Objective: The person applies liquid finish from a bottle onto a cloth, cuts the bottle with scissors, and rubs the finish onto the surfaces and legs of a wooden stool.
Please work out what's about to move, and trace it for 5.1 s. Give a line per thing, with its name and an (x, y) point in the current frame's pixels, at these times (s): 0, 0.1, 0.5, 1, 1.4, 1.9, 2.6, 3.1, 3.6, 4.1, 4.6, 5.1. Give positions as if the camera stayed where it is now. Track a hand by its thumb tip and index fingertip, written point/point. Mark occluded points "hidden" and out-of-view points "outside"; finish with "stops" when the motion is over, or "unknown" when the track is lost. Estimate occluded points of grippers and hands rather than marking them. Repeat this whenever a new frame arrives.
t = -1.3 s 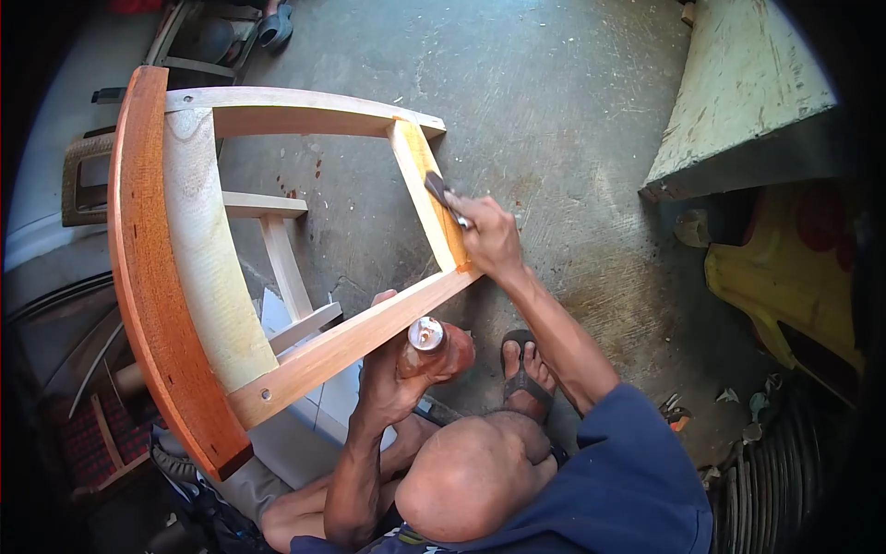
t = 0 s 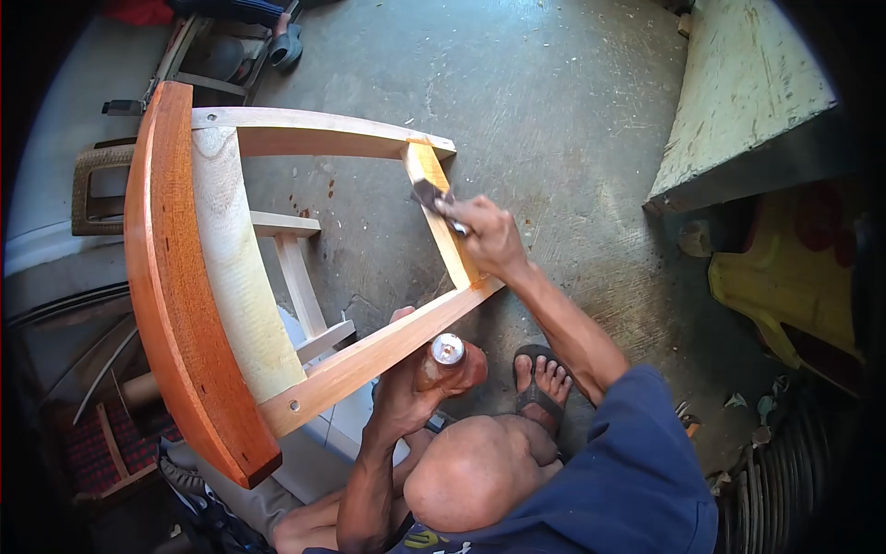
plastic bottle of amber finish: (454, 364) (455, 365) (443, 372) (440, 374) (404, 400) (395, 410) (407, 412) (391, 424) (395, 421) (407, 388) hidden hidden
folded dark cloth: (433, 199) (471, 274) (497, 273) (495, 270) (491, 274) (462, 280) (490, 331) (476, 342) (483, 346) (419, 379) (308, 425) (304, 389)
left hand: (465, 382)/(431, 315) (470, 384)/(433, 321) (449, 383)/(424, 322) (445, 386)/(416, 319) (409, 413)/(378, 357) (397, 425)/(380, 345) (422, 425)/(395, 388) (422, 416)/(409, 394) (429, 411)/(415, 393) (431, 395)/(403, 369) (400, 405)/(382, 371) (411, 410)/(391, 379)
right hand: (466, 217)/(440, 200) (497, 295)/(474, 277) (511, 304)/(499, 276) (507, 298)/(496, 274) (501, 299)/(492, 273) (483, 315)/(467, 288) (498, 346)/(489, 322) (487, 359)/(473, 341) (494, 354)/(479, 339) (441, 384)/(416, 354) (327, 433)/(302, 414) (359, 428)/(311, 407)

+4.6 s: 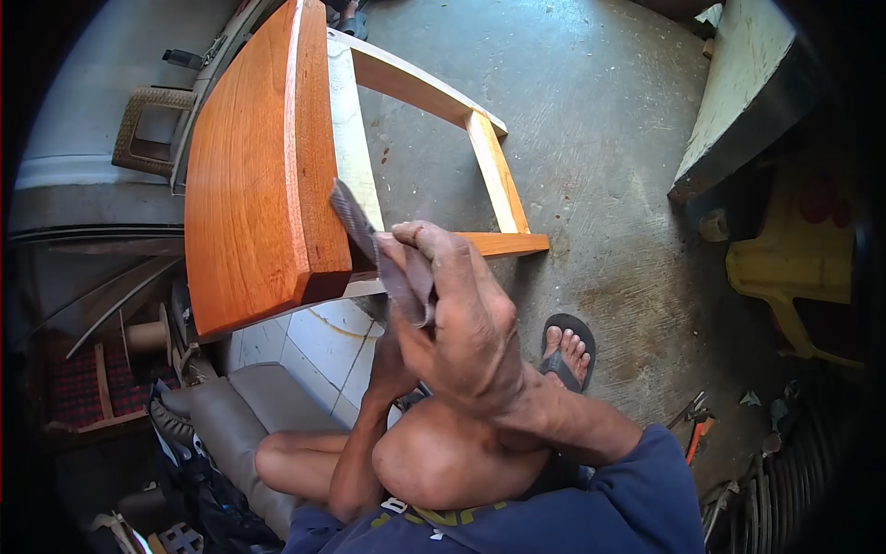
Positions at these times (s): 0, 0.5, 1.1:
folded dark cloth: (388, 258) (381, 241) (527, 241)
left hand: (439, 339)/(425, 303) (451, 343)/(433, 313) (448, 354)/(432, 334)
right hand: (397, 284)/(395, 228) (419, 308)/(390, 249) (530, 276)/(522, 240)

